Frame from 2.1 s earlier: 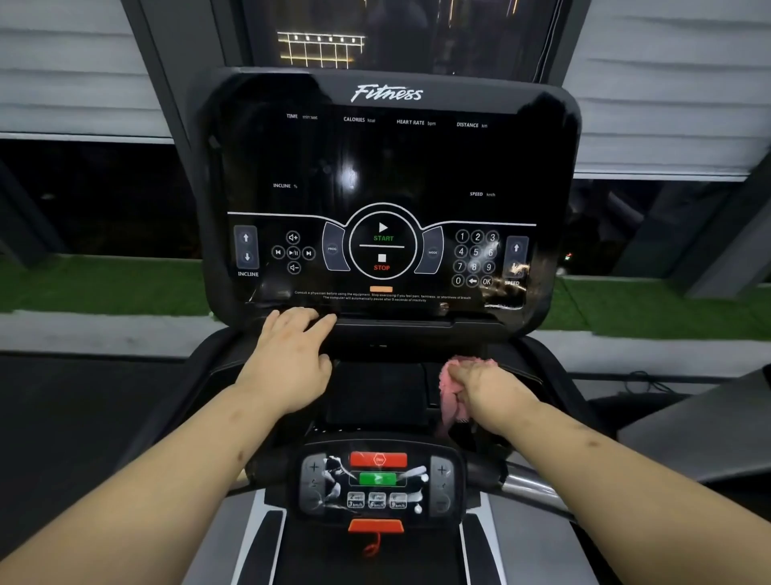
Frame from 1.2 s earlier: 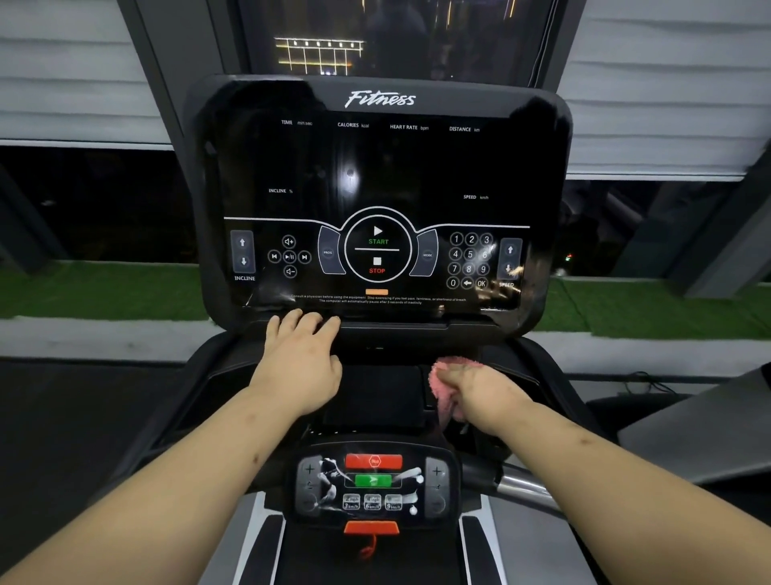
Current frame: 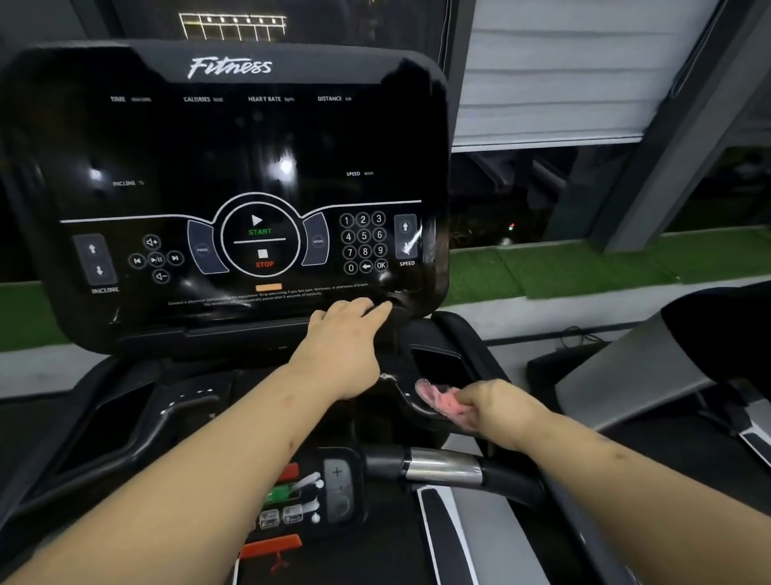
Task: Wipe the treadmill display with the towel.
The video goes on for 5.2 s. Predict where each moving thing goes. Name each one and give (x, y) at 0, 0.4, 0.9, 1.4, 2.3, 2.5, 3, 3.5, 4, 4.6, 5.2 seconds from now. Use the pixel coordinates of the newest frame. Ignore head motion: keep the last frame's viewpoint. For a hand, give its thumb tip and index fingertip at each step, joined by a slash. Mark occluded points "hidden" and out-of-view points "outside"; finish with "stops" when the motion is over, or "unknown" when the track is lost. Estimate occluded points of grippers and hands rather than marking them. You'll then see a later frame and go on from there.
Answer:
pink towel: (447, 403) (373, 388) (405, 404) (394, 379) (443, 417) (477, 418) (473, 399) (458, 376) (413, 329) (412, 329) (443, 403)
left hand: (362, 351)/(386, 293) (367, 360)/(386, 296) (353, 356)/(383, 298) (358, 356)/(383, 297) (401, 342)/(409, 298) (401, 343)/(409, 296) stops
right hand: (462, 417)/(458, 409) (368, 383)/(372, 372) (407, 393)/(415, 417) (399, 396)/(386, 361) (463, 416)/(449, 399) (496, 420)/(484, 409) (475, 396)/(466, 370) (467, 390)/(452, 351) (411, 352)/(398, 333) (414, 350)/(400, 331) (459, 416)/(429, 404)

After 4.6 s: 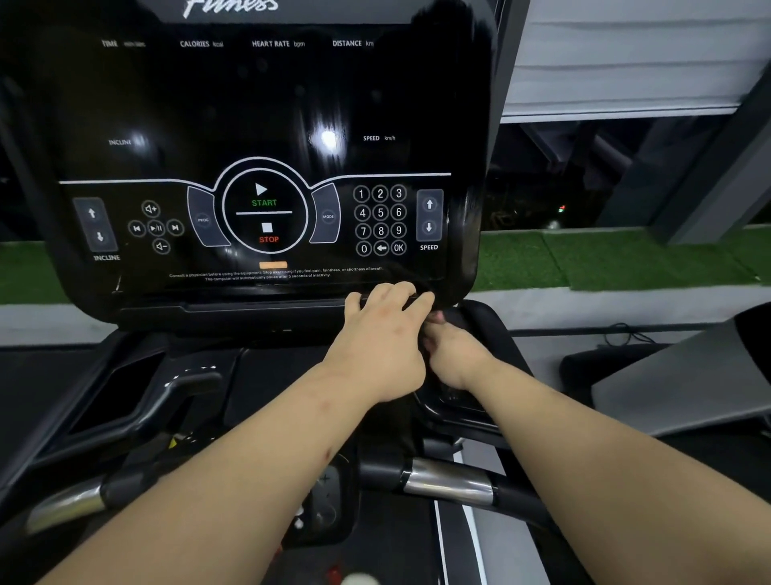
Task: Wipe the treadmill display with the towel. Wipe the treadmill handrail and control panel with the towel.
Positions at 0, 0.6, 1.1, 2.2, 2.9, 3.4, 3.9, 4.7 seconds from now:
pink towel: (434, 320) (460, 406) (526, 417) (471, 492) (440, 472) (483, 486) (337, 436) (252, 497)
left hand: (410, 346)/(429, 286) (414, 345)/(427, 285) (419, 355)/(430, 295) (367, 474)/(372, 452) (368, 474)/(369, 453) (366, 465)/(364, 441) (244, 464)/(261, 413) (154, 551)/(123, 467)
right hand: (434, 344)/(421, 321) (477, 423)/(445, 406) (526, 416)/(514, 392) (477, 526)/(450, 478) (451, 507)/(439, 450) (485, 511)/(481, 458) (355, 462)/(338, 421) (225, 573)/(182, 495)

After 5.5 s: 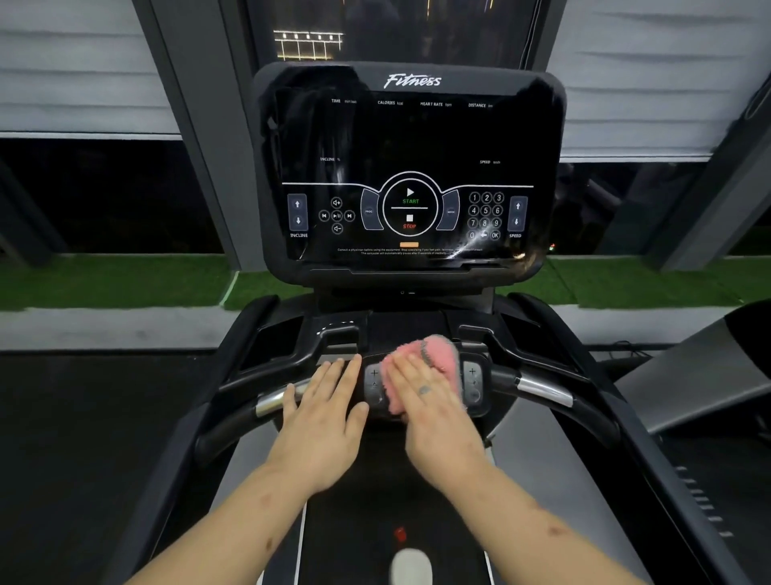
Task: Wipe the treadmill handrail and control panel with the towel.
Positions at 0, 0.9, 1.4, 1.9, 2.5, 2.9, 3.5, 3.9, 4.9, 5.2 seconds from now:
pink towel: (424, 370) (419, 382) (423, 395) (412, 392) (418, 398) (466, 412) (468, 412) (416, 408) (421, 406) (416, 382)
right hand: (416, 414)/(393, 360) (398, 429)/(379, 391) (407, 450)/(383, 406) (383, 445)/(367, 403) (398, 451)/(376, 404) (449, 453)/(440, 403) (449, 451)/(438, 403) (395, 447)/(376, 401) (401, 453)/(381, 409) (392, 419)/(378, 376)

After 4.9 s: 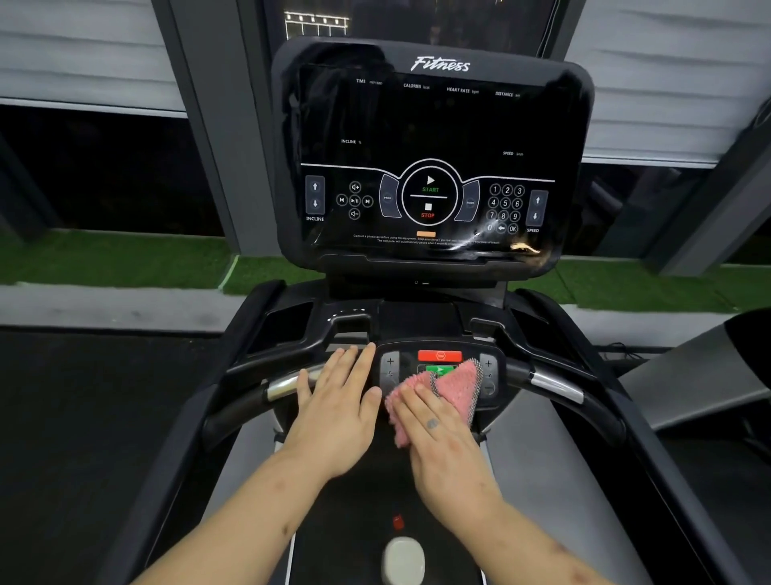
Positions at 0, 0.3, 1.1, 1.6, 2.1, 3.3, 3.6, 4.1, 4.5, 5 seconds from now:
pink towel: (436, 396) (432, 371) (497, 372) (438, 411) (492, 406) (456, 369) (489, 377) (423, 360) (451, 360) (479, 362)
right hand: (414, 441)/(396, 397) (406, 407)/(394, 364) (484, 406)/(478, 359) (422, 447)/(402, 403) (484, 444)/(473, 395) (427, 400)/(415, 353) (474, 409)/(455, 367) (399, 394)/(380, 357) (429, 395)/(413, 352) (456, 393)/(444, 353)

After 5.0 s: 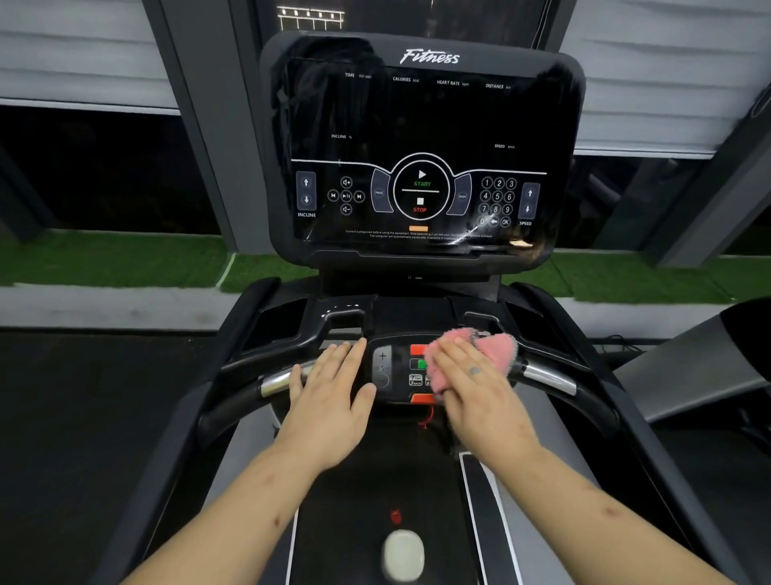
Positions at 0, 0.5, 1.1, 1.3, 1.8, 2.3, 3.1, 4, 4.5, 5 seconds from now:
pink towel: (471, 356) (431, 358) (418, 361) (416, 365) (423, 387) (466, 397) (490, 390) (393, 417) (410, 408) (426, 408)
right hand: (448, 387)/(437, 347) (398, 391)/(388, 347) (386, 394)/(373, 352) (393, 403)/(374, 363) (389, 425)/(372, 387) (452, 436)/(430, 394) (502, 404)/(487, 359) (387, 447)/(378, 401) (408, 440)/(391, 403) (430, 437)/(412, 404)

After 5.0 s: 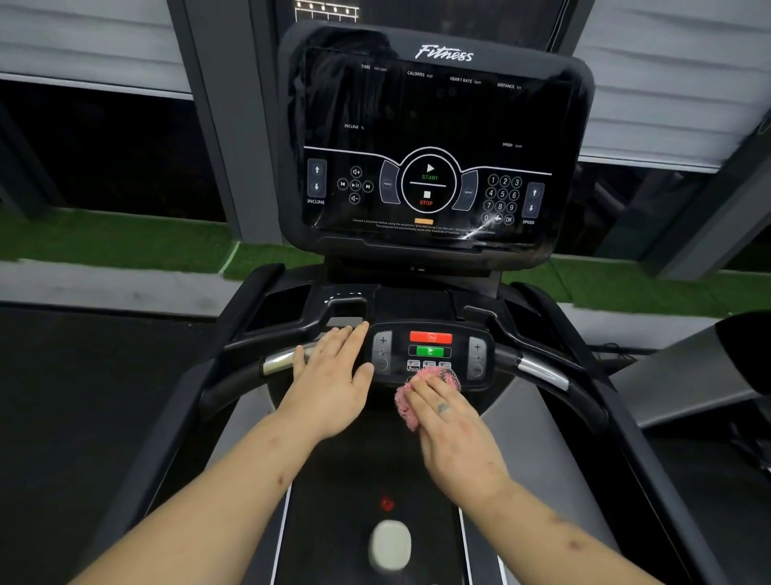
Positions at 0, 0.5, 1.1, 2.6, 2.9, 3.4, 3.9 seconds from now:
pink towel: (423, 393) (444, 394) (449, 349) (466, 350) (380, 350) (458, 356) (431, 353)
right hand: (425, 420)/(409, 388) (449, 418)/(430, 388) (446, 310)/(444, 293) (472, 349)/(476, 319) (378, 363)/(380, 303) (471, 336)/(468, 320) (435, 347)/(434, 310)

